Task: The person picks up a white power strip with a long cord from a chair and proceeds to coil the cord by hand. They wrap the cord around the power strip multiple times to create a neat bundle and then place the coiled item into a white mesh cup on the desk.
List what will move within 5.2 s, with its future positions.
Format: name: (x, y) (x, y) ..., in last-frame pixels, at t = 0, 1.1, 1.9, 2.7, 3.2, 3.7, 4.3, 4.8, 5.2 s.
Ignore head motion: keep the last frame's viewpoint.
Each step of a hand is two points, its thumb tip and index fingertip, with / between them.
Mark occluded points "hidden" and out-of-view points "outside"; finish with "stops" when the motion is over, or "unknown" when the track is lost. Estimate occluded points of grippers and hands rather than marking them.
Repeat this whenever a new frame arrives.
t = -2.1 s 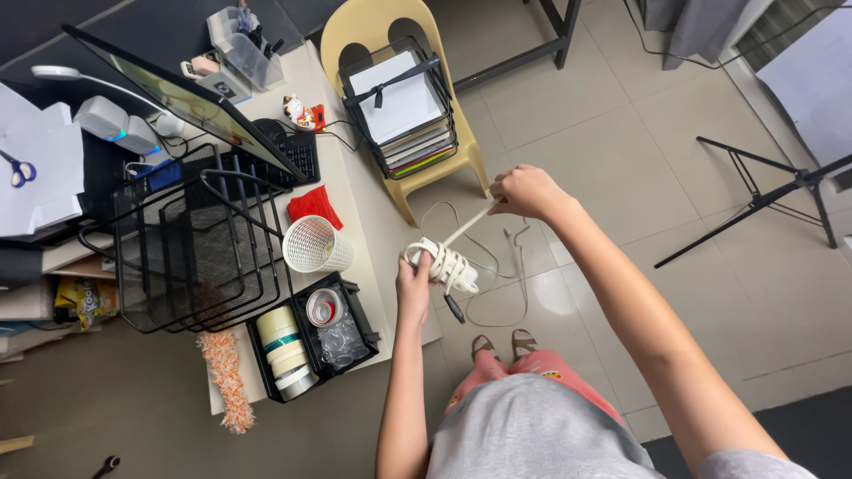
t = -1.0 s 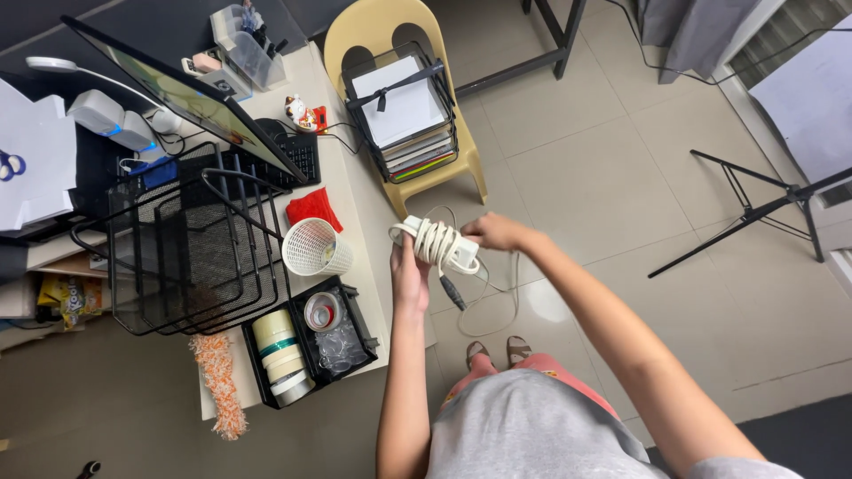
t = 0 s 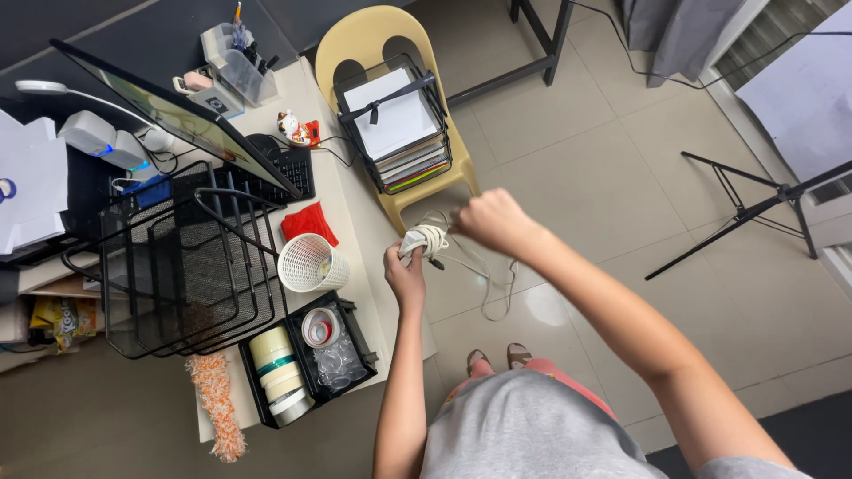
white power strip with long cord: (425, 242) (489, 286) (423, 221) (397, 202) (405, 162) (394, 174) (412, 161) (433, 175) (455, 232)
left hand: (417, 245)/(404, 245) (460, 275)/(460, 264) (414, 224)/(401, 224) (377, 212)/(377, 212) (380, 186)/(379, 172) (375, 192)/(370, 186) (383, 181)/(388, 168) (397, 192)/(406, 180) (413, 230)/(427, 222)
right hand: (454, 231)/(472, 223) (474, 257)/(485, 247) (457, 253)/(464, 253) (472, 269)/(466, 249) (464, 224)/(446, 245) (470, 222)/(463, 210) (443, 244)/(443, 235) (435, 256)/(429, 263) (448, 239)/(446, 221)

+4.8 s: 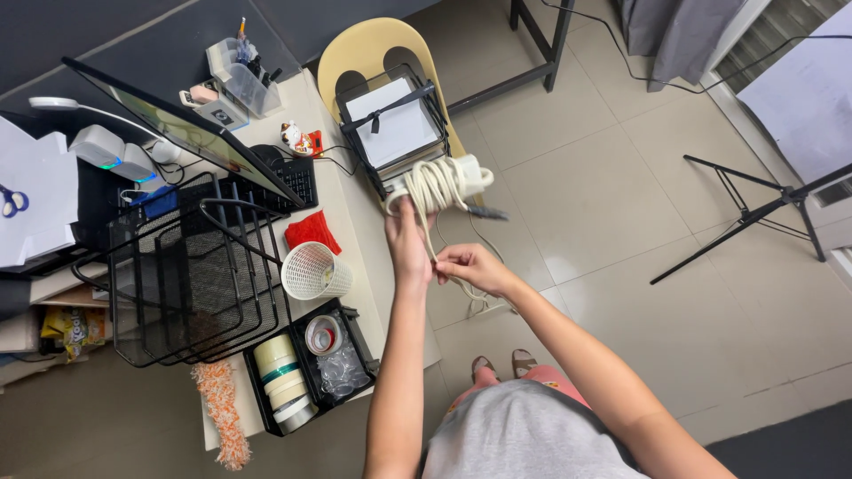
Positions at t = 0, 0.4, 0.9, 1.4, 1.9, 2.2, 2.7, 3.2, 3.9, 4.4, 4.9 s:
white power strip with long cord: (437, 184) (459, 240) (442, 217) (458, 252) (431, 275) (417, 271) (418, 229) (415, 208) (422, 214) (434, 199) (447, 198)
left hand: (401, 202)/(410, 190) (417, 239)/(431, 231) (400, 231)/(409, 225) (417, 247)/(428, 237) (390, 257)/(418, 246) (379, 254)/(392, 251) (401, 226)/(397, 228) (396, 213)/(392, 217) (398, 215)/(397, 217) (404, 204)/(404, 202) (414, 204)/(413, 200)
right hand: (440, 264)/(434, 271) (453, 247)/(450, 229) (429, 276)/(444, 277) (456, 244)/(456, 232) (479, 205)/(480, 197) (473, 220)/(483, 213) (454, 263)/(456, 259) (449, 248)/(454, 245) (481, 230)/(481, 225) (454, 258)/(461, 263) (455, 260)/(463, 257)

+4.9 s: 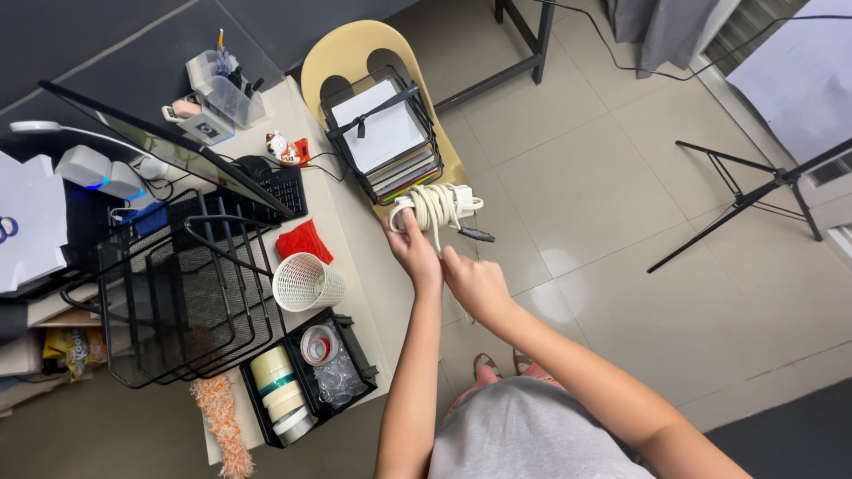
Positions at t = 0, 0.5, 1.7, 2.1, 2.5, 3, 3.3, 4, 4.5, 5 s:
white power strip with long cord: (435, 205) (437, 252) (412, 222) (426, 220) (415, 206) (420, 211) (438, 253) (411, 278) (418, 270) (403, 250)
left hand: (402, 212)/(402, 208) (396, 235)/(408, 229) (384, 217)/(385, 218) (408, 221)/(397, 208) (384, 214)/(385, 208) (374, 219)/(385, 201) (387, 240)/(408, 227) (372, 264)/(389, 252) (385, 262)/(392, 253) (374, 255)/(371, 246)
right hand: (447, 267)/(454, 264) (475, 251)/(472, 251) (450, 252)/(467, 245) (468, 232)/(475, 229) (442, 259)/(441, 239) (436, 273)/(445, 285) (462, 253)/(460, 253) (461, 214)/(472, 204) (453, 223)/(460, 213) (445, 293)/(434, 268)

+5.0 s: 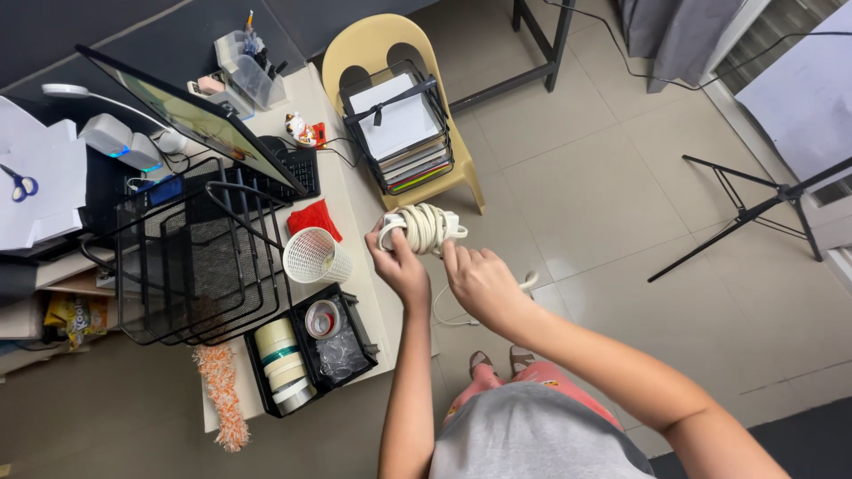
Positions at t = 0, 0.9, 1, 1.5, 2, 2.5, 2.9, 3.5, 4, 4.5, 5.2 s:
white power strip with long cord: (422, 228) (389, 196) (380, 194) (364, 180) (406, 190) (403, 192) (435, 236) (417, 269) (412, 203) (409, 198) (421, 196)
left hand: (393, 230)/(390, 223) (349, 209)/(355, 201) (342, 210)/(348, 200) (328, 201)/(330, 192) (367, 205)/(385, 192) (362, 205)/(380, 186) (391, 218)/(412, 207) (391, 245)/(396, 246) (388, 200)/(383, 202) (374, 211)/(376, 202) (393, 206)/(390, 196)
right hand: (459, 272)/(451, 247) (465, 293)/(468, 316) (463, 293)/(459, 312) (468, 276)/(467, 268) (450, 256)/(439, 254) (451, 237)/(453, 239) (475, 273)/(481, 270) (496, 189)/(493, 183) (443, 274)/(451, 259) (441, 271)/(436, 287) (459, 284)/(462, 294)

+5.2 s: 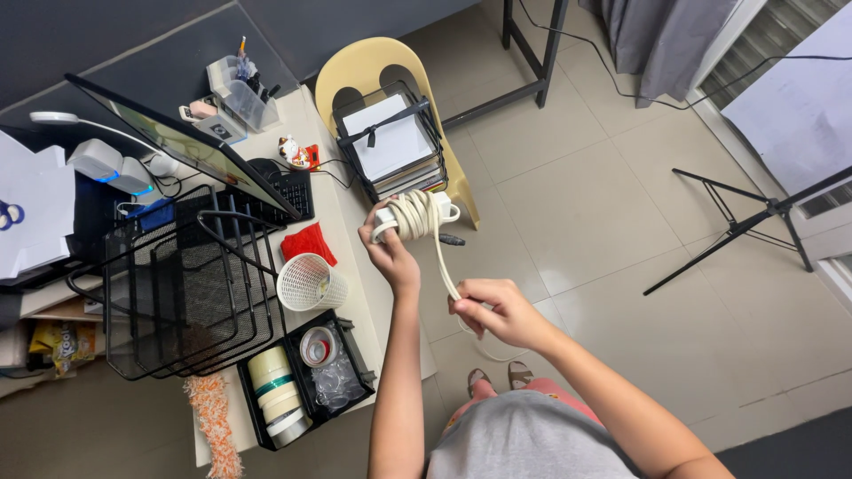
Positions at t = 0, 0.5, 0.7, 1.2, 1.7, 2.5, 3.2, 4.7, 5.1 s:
white power strip with long cord: (414, 214) (409, 213) (399, 211) (429, 245) (416, 281) (428, 232) (419, 205) (427, 246) (424, 262)
left hand: (386, 224)/(383, 214) (379, 224)/(376, 215) (363, 228)/(365, 220) (386, 237)/(399, 225) (390, 251)/(396, 257) (410, 222)/(402, 227) (381, 215)/(383, 201) (414, 239)/(407, 234) (409, 254)/(402, 250)
right hand: (456, 303)/(459, 313) (461, 303)/(463, 309) (451, 295)/(457, 304) (458, 258)/(458, 250) (492, 223)/(513, 208) (457, 294)/(451, 284) (452, 299)/(455, 308) (472, 241)/(490, 237) (486, 228)/(502, 242)

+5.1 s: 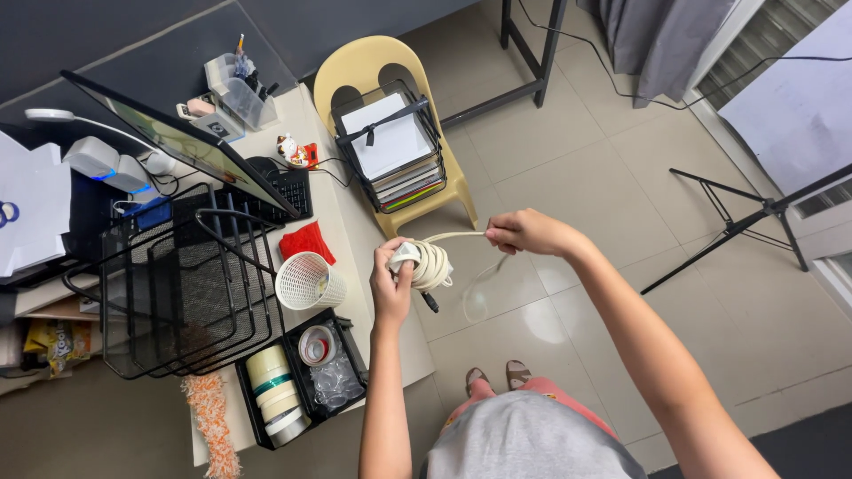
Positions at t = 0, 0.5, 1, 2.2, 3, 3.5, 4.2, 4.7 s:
white power strip with long cord: (423, 265) (428, 274) (427, 277) (425, 250) (433, 222) (434, 218) (448, 246) (436, 304)
left hand: (409, 257)/(401, 253) (414, 266)/(407, 262) (403, 263)/(401, 262) (405, 246)/(399, 240) (392, 230)/(392, 220) (394, 224)/(397, 217) (404, 236)/(412, 222) (405, 283)/(408, 287)
right hand: (486, 231)/(502, 245) (487, 220)/(496, 228) (489, 214)/(497, 232) (470, 265)/(471, 262) (460, 306)/(451, 354) (453, 288)/(446, 304) (462, 262)/(457, 257) (488, 219)/(494, 206)

